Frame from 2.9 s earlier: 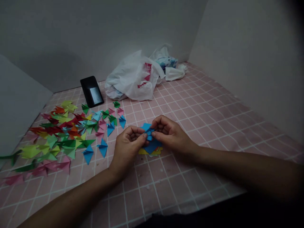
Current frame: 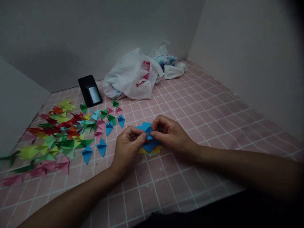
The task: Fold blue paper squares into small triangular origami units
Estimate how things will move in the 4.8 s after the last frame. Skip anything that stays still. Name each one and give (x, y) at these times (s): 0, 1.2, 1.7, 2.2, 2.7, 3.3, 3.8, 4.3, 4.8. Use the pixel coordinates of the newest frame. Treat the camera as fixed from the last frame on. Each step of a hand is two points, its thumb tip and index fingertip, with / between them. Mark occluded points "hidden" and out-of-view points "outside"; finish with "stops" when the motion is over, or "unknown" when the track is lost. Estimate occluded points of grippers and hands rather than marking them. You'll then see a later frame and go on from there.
left hand: (150, 133)/(143, 135) (148, 132)/(143, 133) (149, 132)/(143, 134) (151, 132)/(145, 134) (150, 131)/(144, 132) (149, 133)/(143, 130) (151, 136)/(146, 130) (150, 136)/(145, 128) (146, 134)/(143, 128)
right hand: (150, 134)/(154, 131) (149, 134)/(151, 132) (150, 132)/(152, 133) (151, 132)/(155, 134) (150, 132)/(154, 127) (149, 132)/(151, 132) (152, 133)/(148, 133) (150, 135)/(149, 132) (150, 134)/(152, 132)

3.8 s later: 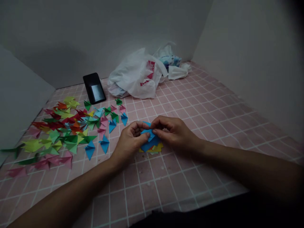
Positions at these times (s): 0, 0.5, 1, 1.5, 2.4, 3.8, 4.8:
left hand: (154, 134)/(149, 128) (153, 134)/(149, 127) (149, 132)/(146, 126) (149, 131)/(147, 128) (147, 127)/(147, 125) (148, 128)/(145, 125) (145, 126)/(137, 121)

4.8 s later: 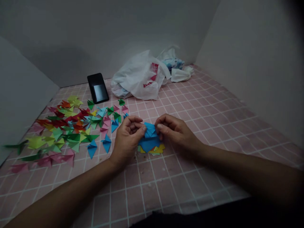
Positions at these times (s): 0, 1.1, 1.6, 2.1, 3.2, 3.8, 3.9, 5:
left hand: (148, 127)/(140, 121) (154, 131)/(146, 124) (151, 127)/(148, 128) (152, 126)/(152, 133) (153, 128)/(150, 132) (154, 130)/(149, 134) (155, 131)/(149, 135) (156, 132)/(150, 136)
right hand: (156, 127)/(157, 129) (154, 130)/(160, 136) (155, 131)/(159, 135) (155, 132)/(159, 136) (155, 131)/(159, 136) (155, 130)/(159, 135) (154, 130)/(159, 135) (154, 130)/(158, 133)

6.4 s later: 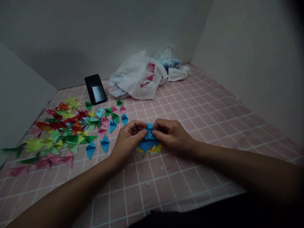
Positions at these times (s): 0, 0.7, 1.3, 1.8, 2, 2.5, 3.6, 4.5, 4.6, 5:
left hand: (149, 130)/(146, 126) (146, 130)/(146, 129) (146, 130)/(145, 126) (148, 128)/(143, 124) (147, 128)/(142, 126) (147, 129)/(143, 128) (150, 128)/(146, 131) (150, 129)/(148, 135) stops
right hand: (152, 133)/(155, 136) (154, 134)/(151, 138) (153, 135)/(151, 139) (153, 134)/(150, 138) (153, 134)/(151, 134) (149, 133)/(150, 128) (153, 129)/(154, 125) (150, 131)/(154, 134) stops

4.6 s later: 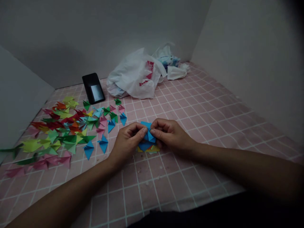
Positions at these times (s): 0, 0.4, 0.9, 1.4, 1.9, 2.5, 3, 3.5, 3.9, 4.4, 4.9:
left hand: (149, 129)/(147, 135) (150, 131)/(148, 135) (148, 128)/(145, 133) (146, 126)/(141, 132) (147, 126)/(144, 131) (149, 128)/(145, 134) (146, 126)/(147, 135) (148, 127)/(148, 129) (148, 129)/(142, 123) (149, 131)/(148, 124) (150, 132)/(147, 124)

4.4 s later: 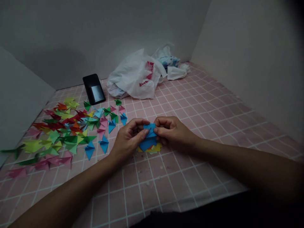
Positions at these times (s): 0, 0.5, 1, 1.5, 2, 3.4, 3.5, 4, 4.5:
left hand: (149, 131)/(148, 124) (150, 132)/(147, 124) (152, 132)/(148, 125) (150, 131)/(149, 128) (150, 130)/(147, 131) (150, 131)/(147, 134) stops

